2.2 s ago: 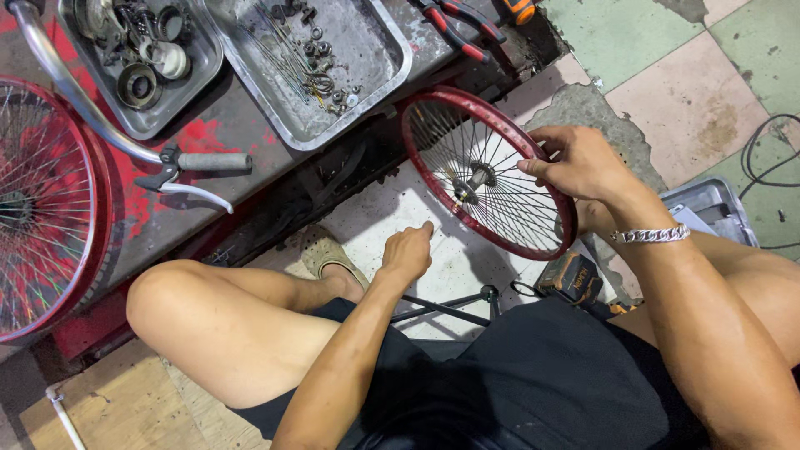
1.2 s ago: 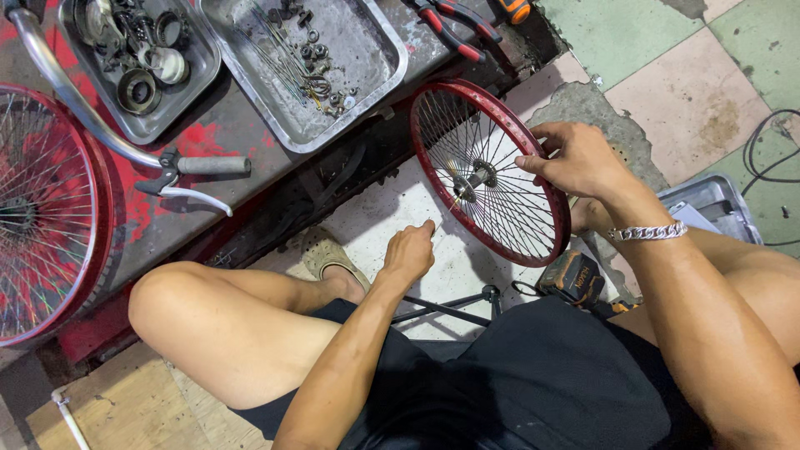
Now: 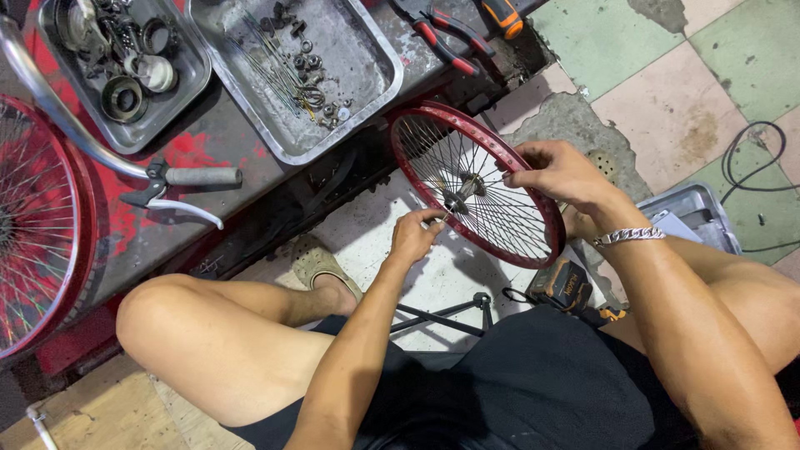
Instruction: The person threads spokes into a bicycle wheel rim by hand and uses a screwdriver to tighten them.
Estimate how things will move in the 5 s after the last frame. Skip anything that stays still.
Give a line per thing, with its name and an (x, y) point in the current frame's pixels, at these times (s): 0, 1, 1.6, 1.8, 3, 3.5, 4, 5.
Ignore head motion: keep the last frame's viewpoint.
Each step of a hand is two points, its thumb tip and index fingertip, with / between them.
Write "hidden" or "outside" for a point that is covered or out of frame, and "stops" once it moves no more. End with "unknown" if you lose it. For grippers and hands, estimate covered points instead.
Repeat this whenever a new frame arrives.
small red-rimmed spoked bicycle wheel: (476, 186) (484, 198) (479, 210) (475, 213) (468, 211) (469, 210) (473, 208) (467, 198)
thin metal spoke: (450, 212) (469, 202) hidden hidden hidden hidden hidden hidden
left hand: (444, 227)/(445, 215) (450, 206)/(450, 197) (500, 170)/(509, 159) (483, 166)/(486, 153) (478, 162)/(481, 156) (483, 162)/(485, 154) (483, 153)/(470, 134) (467, 176)/(477, 162)
right hand: (512, 183)/(509, 169) (501, 179)/(500, 184) (498, 174)/(498, 173) (506, 169)/(500, 173) (488, 166)/(487, 167) (488, 162)/(491, 162) (488, 183)/(477, 174) (504, 166)/(487, 169)

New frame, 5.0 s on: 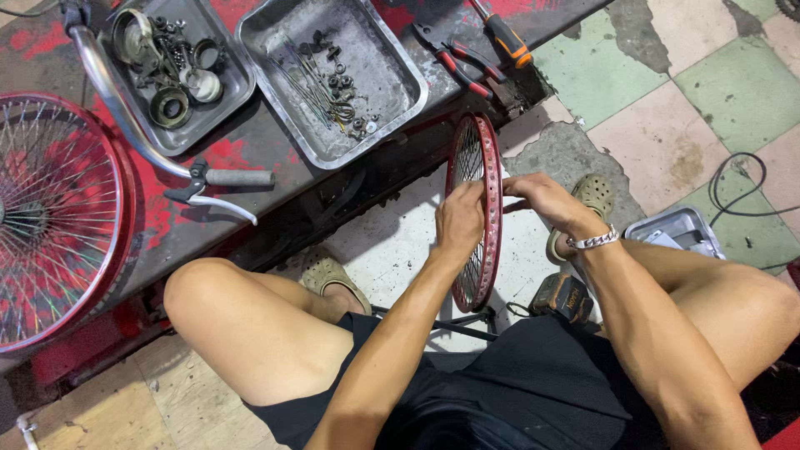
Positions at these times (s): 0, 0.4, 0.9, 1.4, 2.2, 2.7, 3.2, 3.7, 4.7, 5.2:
small red-rimmed spoked bicycle wheel: (475, 212) (486, 214) (488, 206) (486, 209) (489, 214) (483, 234) (456, 224) (453, 234) (453, 219) (452, 206)
left hand: (476, 191)/(486, 180) (491, 195)/(493, 192) (497, 213)/(500, 201) (487, 197)/(488, 195) (486, 205)/(485, 201) (467, 214)/(465, 212) (453, 206)/(460, 198) (458, 210)/(461, 198) (455, 202)/(457, 193) (452, 205)/(453, 197)
right hand: (509, 184)/(493, 187) (507, 213)/(512, 209) (518, 203)/(516, 182) (503, 208)/(504, 185) (499, 214)/(502, 191) (478, 221)/(486, 195) (468, 182)/(472, 163) (399, 125)/(386, 119) (457, 139)/(456, 129) (467, 190)/(460, 181)

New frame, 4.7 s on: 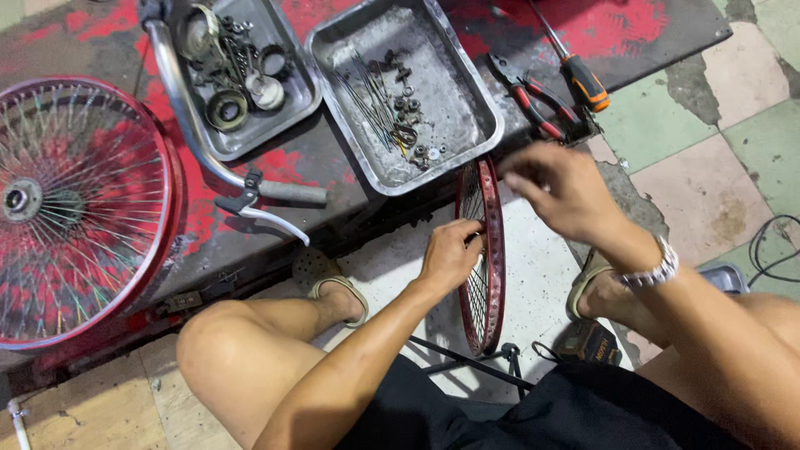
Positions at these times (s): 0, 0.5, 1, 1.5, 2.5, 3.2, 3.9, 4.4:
right hand: (510, 181)/(509, 169) (508, 232)/(501, 221) (505, 235)/(496, 227) (503, 236)/(498, 230) (495, 233)/(499, 224) (494, 239)/(496, 229) stops

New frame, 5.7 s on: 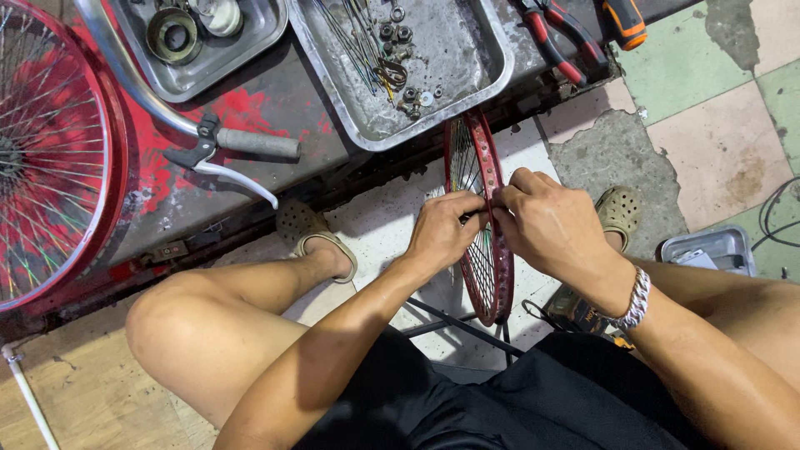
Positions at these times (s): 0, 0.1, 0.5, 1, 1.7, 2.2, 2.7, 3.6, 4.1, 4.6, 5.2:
small red-rimmed spoked bicycle wheel: (480, 217) (480, 217) (481, 218) (486, 230) (487, 235) stops
left hand: (490, 217)/(492, 208) (488, 217)/(491, 206) (485, 215)/(489, 206) (479, 210)/(479, 192) (496, 219)/(488, 205) stops
right hand: (497, 213)/(507, 202) (498, 214)/(504, 203) (497, 214)/(506, 201) (483, 268)/(493, 205) (484, 265)/(491, 211) (479, 262)/(487, 210) (480, 262)/(488, 213) (477, 263)/(481, 219) stops

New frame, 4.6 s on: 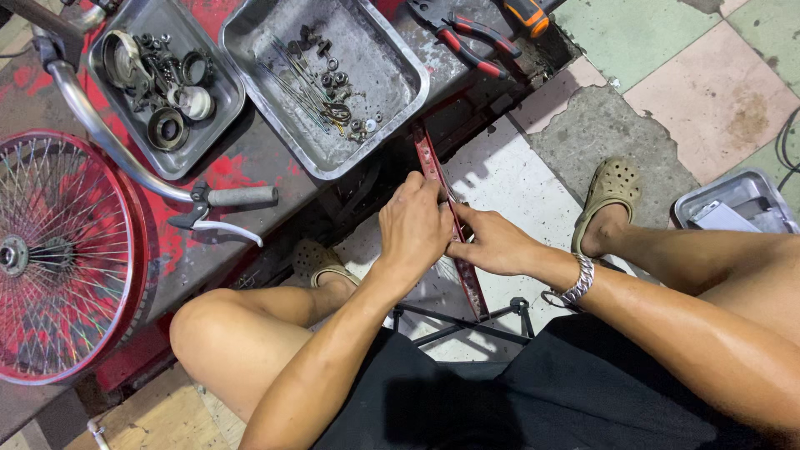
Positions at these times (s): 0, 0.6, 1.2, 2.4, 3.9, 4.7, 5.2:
orange and black screwdriver: (526, 11) (526, 11) (526, 11) (526, 11) (526, 11) outside (518, 128)
left hand: (447, 206)/(437, 196) (446, 206)/(438, 196) (447, 204)/(436, 196) (448, 206)/(436, 194) (448, 216)/(452, 208) (455, 212)/(455, 205) (457, 209)/(456, 202)
right hand: (449, 252)/(452, 213) (449, 251)/(452, 212) (451, 249)/(452, 209) (450, 249)/(451, 205) (457, 209)/(463, 203) outside (542, 99)/(568, 81)

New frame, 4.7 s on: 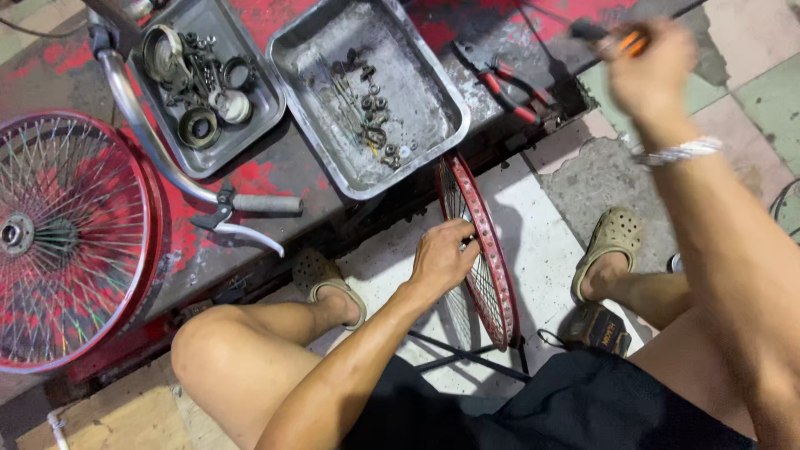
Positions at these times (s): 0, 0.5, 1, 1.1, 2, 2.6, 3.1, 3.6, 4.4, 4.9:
orange and black screwdriver: (598, 34) (590, 179) (588, 180) (588, 179) (589, 181) (587, 184) (558, 197) (540, 196) (529, 185) (532, 194)
right hand: (602, 45)/(625, 37) (615, 155)/(639, 141) (612, 150)/(637, 141) (609, 149)/(634, 142) (602, 155)/(637, 140) (595, 161)/(634, 146) (514, 226)/(505, 203) (501, 225)/(494, 210) (505, 221)/(494, 198) (502, 223)/(495, 208)

